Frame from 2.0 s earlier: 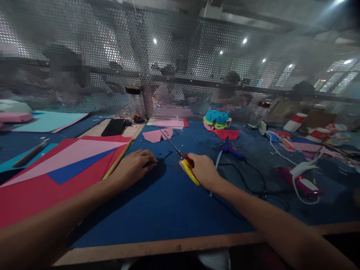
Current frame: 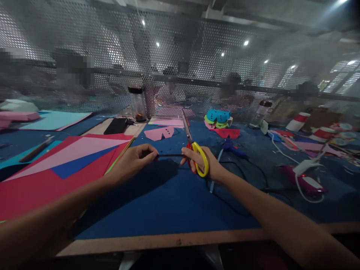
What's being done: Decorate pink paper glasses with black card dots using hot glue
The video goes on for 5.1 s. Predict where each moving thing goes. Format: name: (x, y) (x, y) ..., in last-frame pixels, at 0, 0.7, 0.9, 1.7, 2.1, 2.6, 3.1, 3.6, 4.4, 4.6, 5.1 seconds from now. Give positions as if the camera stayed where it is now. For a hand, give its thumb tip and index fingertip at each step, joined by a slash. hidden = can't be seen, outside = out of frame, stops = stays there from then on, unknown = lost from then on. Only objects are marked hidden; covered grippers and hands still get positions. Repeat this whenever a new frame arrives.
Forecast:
scissors with yellow and red handles: (192, 143) (185, 150) (182, 152) (182, 157) stops
thin black card strip: (170, 155) (167, 158) (165, 163) (153, 146) stops
left hand: (158, 153)/(157, 158) (173, 161)/(175, 158) (173, 164)/(173, 165) (157, 147)/(155, 147) (154, 145)/(152, 145) (156, 146)/(156, 149) (155, 147)/(156, 150) (156, 147)/(156, 150) (155, 147)/(155, 148) (155, 146)/(155, 148) (154, 145)/(153, 146)
right hand: (181, 149)/(184, 163) (177, 158)/(179, 163) (176, 162)/(176, 166) (181, 164)/(187, 163) stops

